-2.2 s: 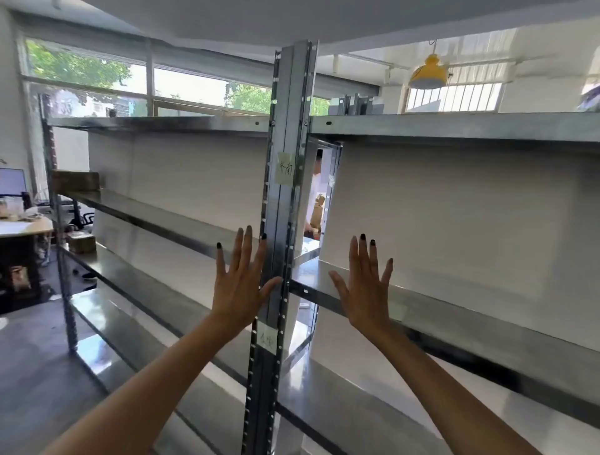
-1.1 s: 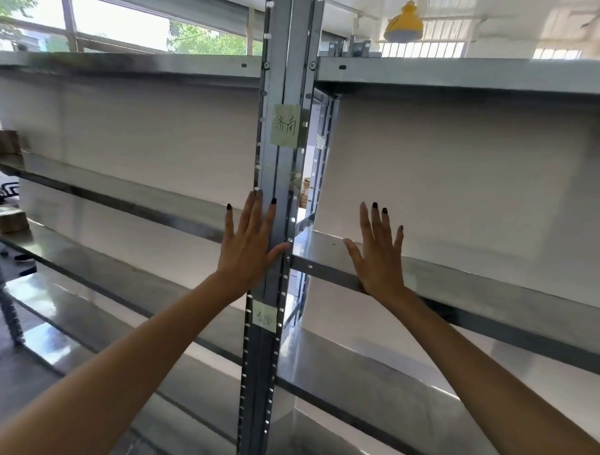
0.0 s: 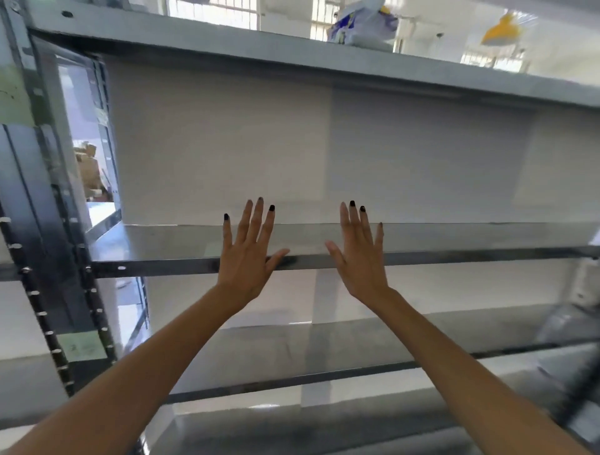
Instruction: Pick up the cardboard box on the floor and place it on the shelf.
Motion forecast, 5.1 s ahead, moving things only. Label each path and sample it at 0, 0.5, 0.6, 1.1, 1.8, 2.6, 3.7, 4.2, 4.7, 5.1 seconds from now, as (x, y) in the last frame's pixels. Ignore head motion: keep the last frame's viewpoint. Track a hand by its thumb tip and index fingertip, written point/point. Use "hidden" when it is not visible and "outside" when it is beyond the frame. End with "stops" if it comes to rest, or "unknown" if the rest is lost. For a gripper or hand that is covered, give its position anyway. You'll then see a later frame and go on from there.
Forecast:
left hand: (286, 247)/(268, 206) (436, 265)/(418, 221) (474, 270)/(453, 225) outside outside outside outside outside outside outside
right hand: (329, 239)/(345, 205) (476, 264)/(505, 232) (520, 274)/(550, 242) outside outside outside outside outside outside outside

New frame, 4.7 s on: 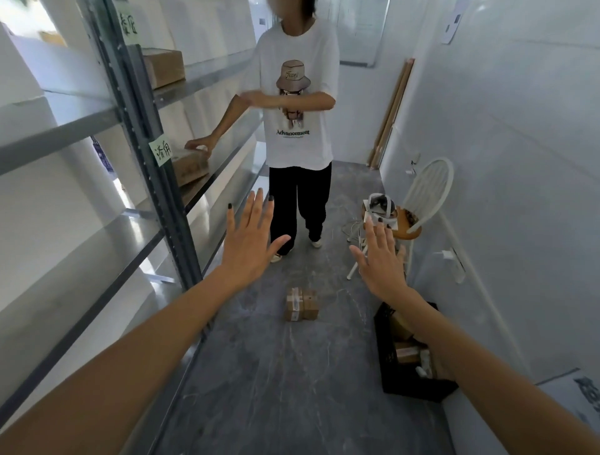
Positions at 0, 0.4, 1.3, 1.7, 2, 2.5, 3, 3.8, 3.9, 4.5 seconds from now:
left hand: (288, 234)/(270, 196) (300, 220)/(284, 188) (287, 182)/(274, 158) (291, 175)/(279, 154) (302, 167)/(291, 148) (308, 169)/(297, 155) (301, 172)/(293, 164) (288, 272)/(287, 274) (287, 284)/(284, 284) (289, 280)/(289, 282)
right hand: (352, 245)/(369, 219) (354, 233)/(366, 210) (329, 199)/(341, 181) (325, 190)/(336, 175) (334, 182)/(344, 170) (331, 184)/(339, 175) (317, 195)/(325, 190) (307, 277)/(305, 274) (306, 288)/(302, 288) (302, 283)/(298, 282)

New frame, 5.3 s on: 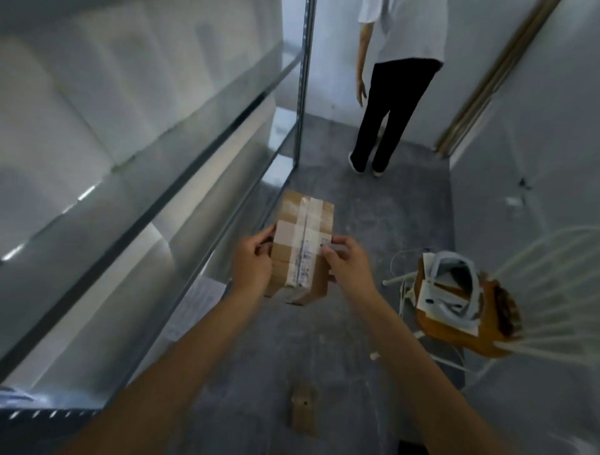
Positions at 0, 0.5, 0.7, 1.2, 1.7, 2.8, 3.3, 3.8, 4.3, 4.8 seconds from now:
taped cardboard box with green note: (301, 248) (303, 138) (294, 120) (207, 103) outside hidden hidden hidden hidden hidden
left hand: (269, 244)/(277, 224) (227, 105)/(235, 64) (188, 71)/(188, 38) outside/(53, 117) unknown
right hand: (324, 248)/(324, 243) (331, 108)/(344, 90) (309, 94)/(342, 61) (167, 79)/outside unknown

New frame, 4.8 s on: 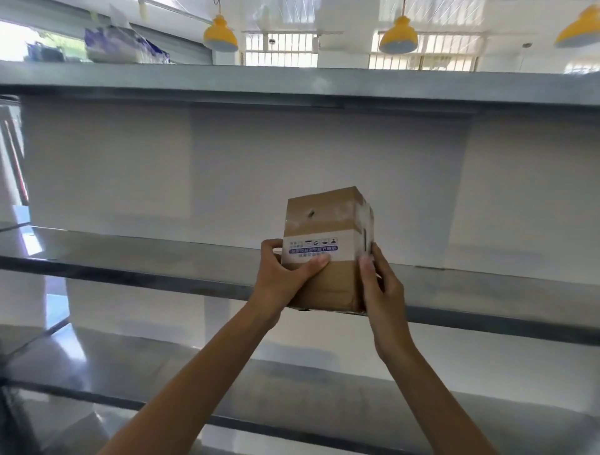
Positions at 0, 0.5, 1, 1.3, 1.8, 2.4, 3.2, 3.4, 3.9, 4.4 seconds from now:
taped cardboard box with green note: (328, 250) (292, 259) (299, 262) (312, 259) (314, 245) (326, 254) (345, 253) (346, 253) (334, 250) (317, 258)
left hand: (328, 253)/(291, 238) (271, 266)/(261, 256) (284, 268)/(276, 256) (287, 262)/(277, 247) (284, 258)/(278, 240) (288, 272)/(293, 253) (301, 267)/(303, 242) (299, 263)/(301, 241) (311, 256)/(288, 230) (297, 212)/(286, 181)
right hand: (362, 255)/(365, 234) (298, 281)/(331, 239) (299, 294)/(313, 248) (296, 301)/(323, 249) (323, 292)/(355, 238) (342, 298)/(364, 246) (365, 301)/(380, 260) (369, 301)/(382, 261) (358, 311)/(364, 279) (330, 318)/(342, 284)

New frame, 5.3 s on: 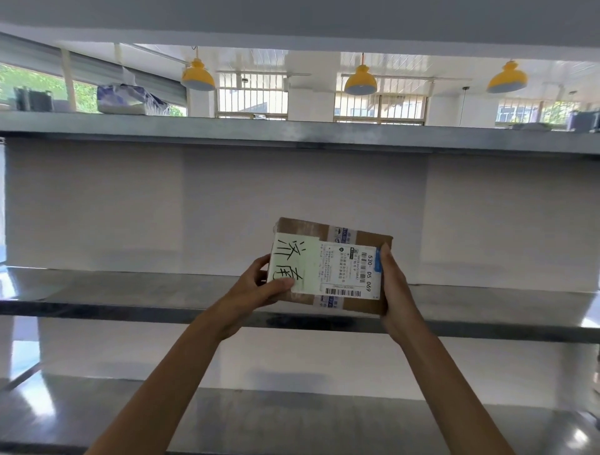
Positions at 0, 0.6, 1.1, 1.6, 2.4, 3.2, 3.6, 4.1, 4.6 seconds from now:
taped cardboard box with green note: (331, 266) (339, 264) (338, 264) (327, 269) (301, 278) (178, 271) (52, 274) outside outside
left hand: (294, 283)/(283, 258) (303, 266)/(283, 239) (307, 280)/(294, 268) (291, 272)/(302, 268) (269, 285)/(274, 269) (137, 283)/(152, 272) (6, 293)/(27, 278) outside outside
right hand: (383, 247)/(361, 246) (369, 278)/(372, 262) (369, 260)/(371, 251) (357, 247)/(336, 247) (333, 269)/(328, 250) (200, 284)/(211, 257) (76, 285)/(96, 261) (11, 269)/(36, 250) (14, 250)/(32, 236)

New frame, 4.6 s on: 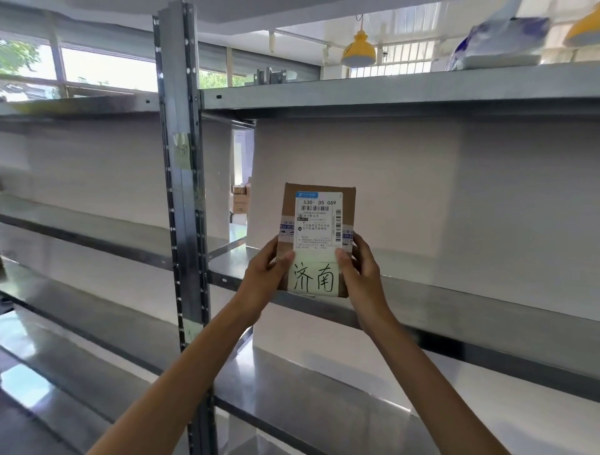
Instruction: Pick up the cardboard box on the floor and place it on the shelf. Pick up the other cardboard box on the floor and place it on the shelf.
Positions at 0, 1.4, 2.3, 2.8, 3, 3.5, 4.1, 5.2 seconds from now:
taped cardboard box with green note: (316, 240) (246, 260) (245, 255) (234, 230) (246, 237) (253, 248) (232, 246) (215, 249)
left hand: (293, 251)/(295, 236) (212, 266)/(227, 242) (210, 260)/(219, 250) (208, 214)/(224, 228) (225, 222)/(236, 230) (238, 227)/(242, 234) (219, 220)/(228, 210) (248, 292)/(252, 261)
right hand: (338, 248)/(344, 232) (266, 274)/(287, 251) (265, 276)/(278, 253) (257, 229)/(260, 218) (267, 223)/(269, 220) (258, 238)/(278, 227) (260, 230)/(273, 223) (277, 295)/(305, 265)

